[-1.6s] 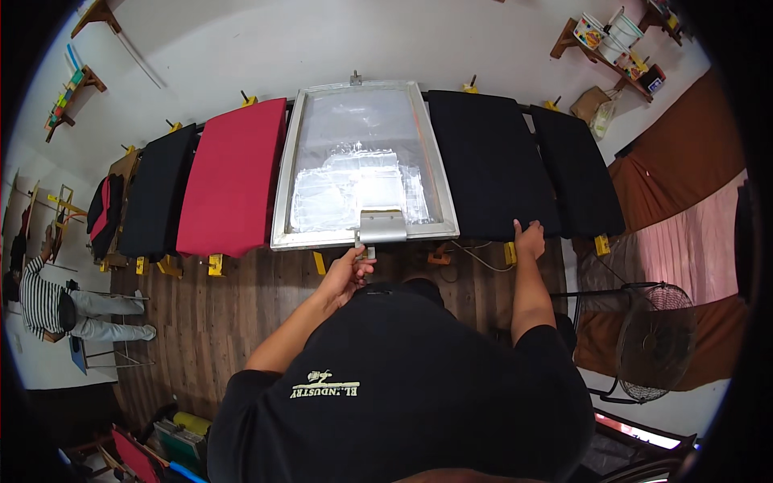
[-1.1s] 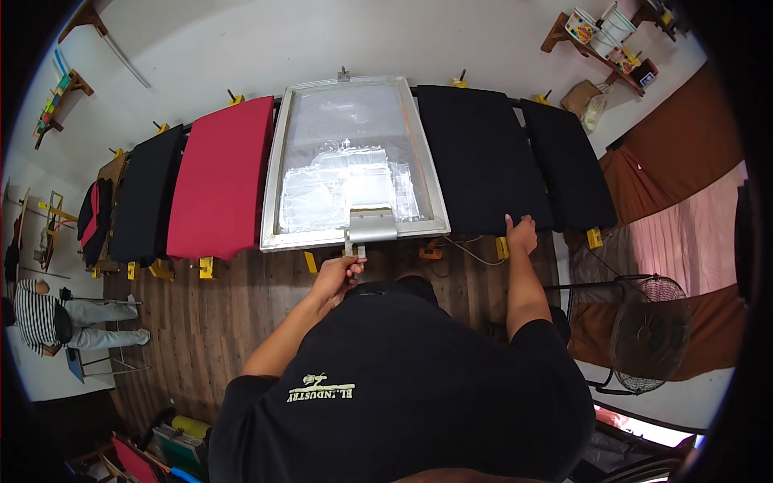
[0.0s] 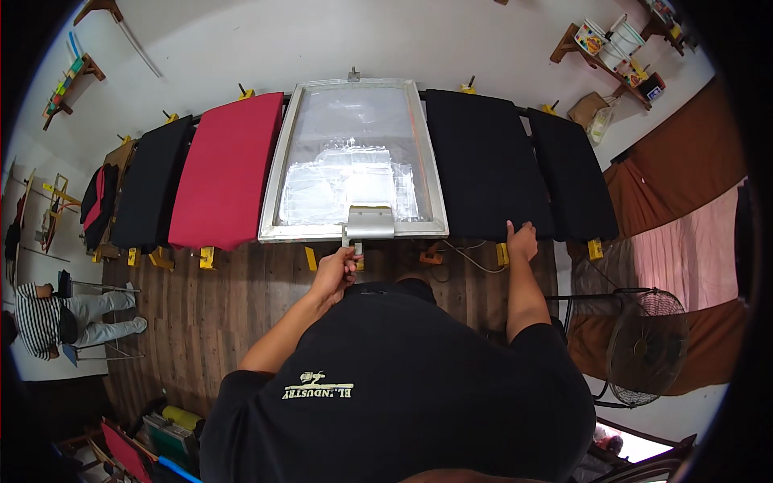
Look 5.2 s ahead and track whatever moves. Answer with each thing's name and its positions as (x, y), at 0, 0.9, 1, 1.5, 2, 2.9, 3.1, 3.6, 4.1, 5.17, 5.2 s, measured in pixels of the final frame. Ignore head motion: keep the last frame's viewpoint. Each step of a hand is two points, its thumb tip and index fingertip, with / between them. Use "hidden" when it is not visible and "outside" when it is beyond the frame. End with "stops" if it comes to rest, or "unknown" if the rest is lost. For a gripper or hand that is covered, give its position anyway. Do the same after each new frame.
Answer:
metal-handled squeegee: (370, 221) (370, 221) (370, 221) (370, 221) (370, 221) (370, 221) (369, 219) (365, 218) (368, 199) (368, 179) (368, 184)
left hand: (351, 246)/(360, 255) (344, 253)/(360, 256) (344, 255)/(360, 256) (345, 256)/(359, 260) (350, 262)/(360, 266) (357, 254)/(349, 242) (371, 256)/(362, 230) (361, 253)/(358, 233) (366, 214)/(370, 201) (361, 196)/(362, 193) (359, 196)/(361, 195)
right hand: (511, 223)/(526, 225) (511, 223)/(526, 226) (511, 223)/(526, 226) (511, 220)/(527, 223) (511, 220)/(526, 223) (432, 234)/(442, 218) (378, 254)/(379, 224) (377, 247)/(372, 236) (385, 214)/(379, 204) (382, 198)/(378, 194) (381, 197)/(376, 193)

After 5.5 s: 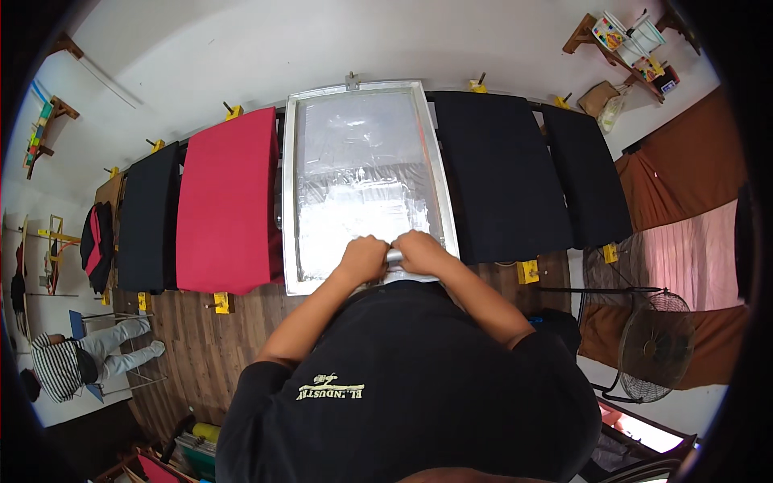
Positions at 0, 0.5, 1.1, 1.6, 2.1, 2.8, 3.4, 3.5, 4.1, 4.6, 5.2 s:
metal-handled squeegee: (393, 256) (391, 251) (386, 216) (390, 233) (391, 254) (391, 252) (391, 252) (393, 258) (391, 228) (389, 221) (384, 209)
left hand: (380, 260)/(380, 256) (378, 254)/(378, 251) (374, 224)/(374, 220) (381, 246)/(377, 239) (378, 256)/(379, 253) (378, 257)/(379, 254) (380, 250)/(381, 249) (380, 260)/(380, 258) (376, 235)/(376, 233) (376, 230)/(377, 225) (372, 213)/(372, 211)
right hand: (407, 257)/(401, 253) (405, 253)/(398, 246) (399, 221)/(395, 215) (403, 239)/(397, 233) (406, 257)/(399, 250) (403, 256)/(399, 250) (403, 252)/(395, 241) (405, 259)/(398, 251) (401, 233)/(398, 228) (400, 231)/(396, 224) (394, 214)/(389, 207)

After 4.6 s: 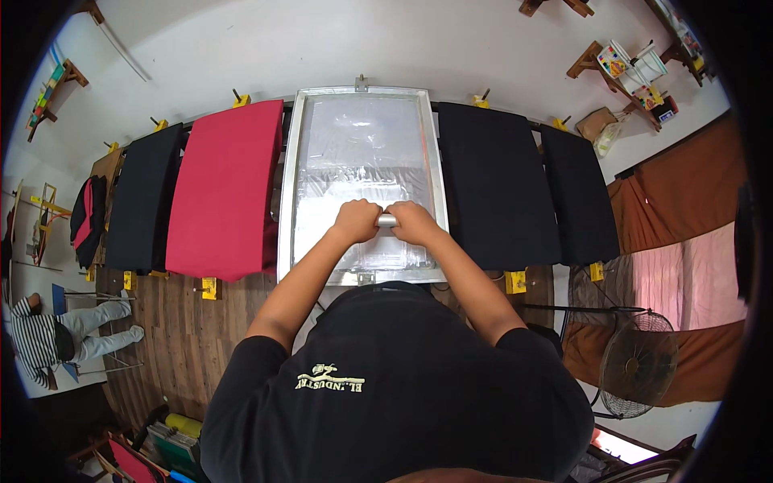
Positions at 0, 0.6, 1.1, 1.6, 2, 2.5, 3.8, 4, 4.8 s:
metal-handled squeegee: (385, 221) (381, 209) (385, 253) (385, 246) (381, 212) (384, 253) (383, 255) (383, 242) (381, 210)
left hand: (371, 229)/(373, 225) (369, 212)/(369, 210) (371, 258)/(371, 256) (373, 244)/(378, 241) (368, 213)/(369, 211) (372, 259)/(372, 256) (370, 263)/(369, 260) (372, 252)/(370, 246) (370, 215)/(370, 212)
right hand: (395, 232)/(392, 226) (391, 215)/(386, 208) (394, 257)/(392, 251) (396, 249)/(388, 235) (390, 216)/(386, 210) (394, 261)/(391, 253) (392, 261)/(389, 253) (394, 252)/(390, 246) (389, 215)/(386, 208)

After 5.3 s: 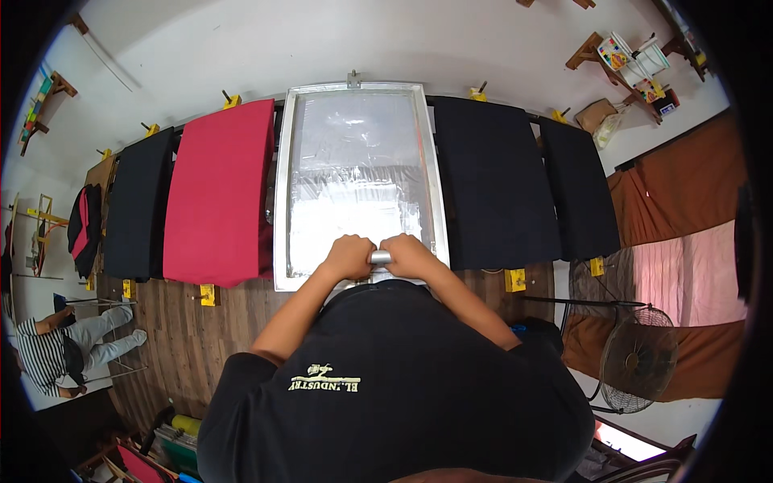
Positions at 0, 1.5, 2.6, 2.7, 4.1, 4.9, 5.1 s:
metal-handled squeegee: (379, 257) (382, 252) (380, 216) (379, 233) (378, 223) (382, 253) (378, 248)
left hand: (367, 265)/(366, 261) (369, 258)/(368, 255) (365, 223)/(367, 221) (365, 236)/(368, 234) (364, 227)/(365, 224) (369, 253)/(370, 249) (369, 259)/(365, 251)
right hand: (389, 263)/(386, 255) (391, 258)/(386, 249) (389, 224)/(384, 216) (389, 237)/(384, 229) (388, 229)/(385, 220) (392, 253)/(386, 245) (392, 255)/(387, 247)

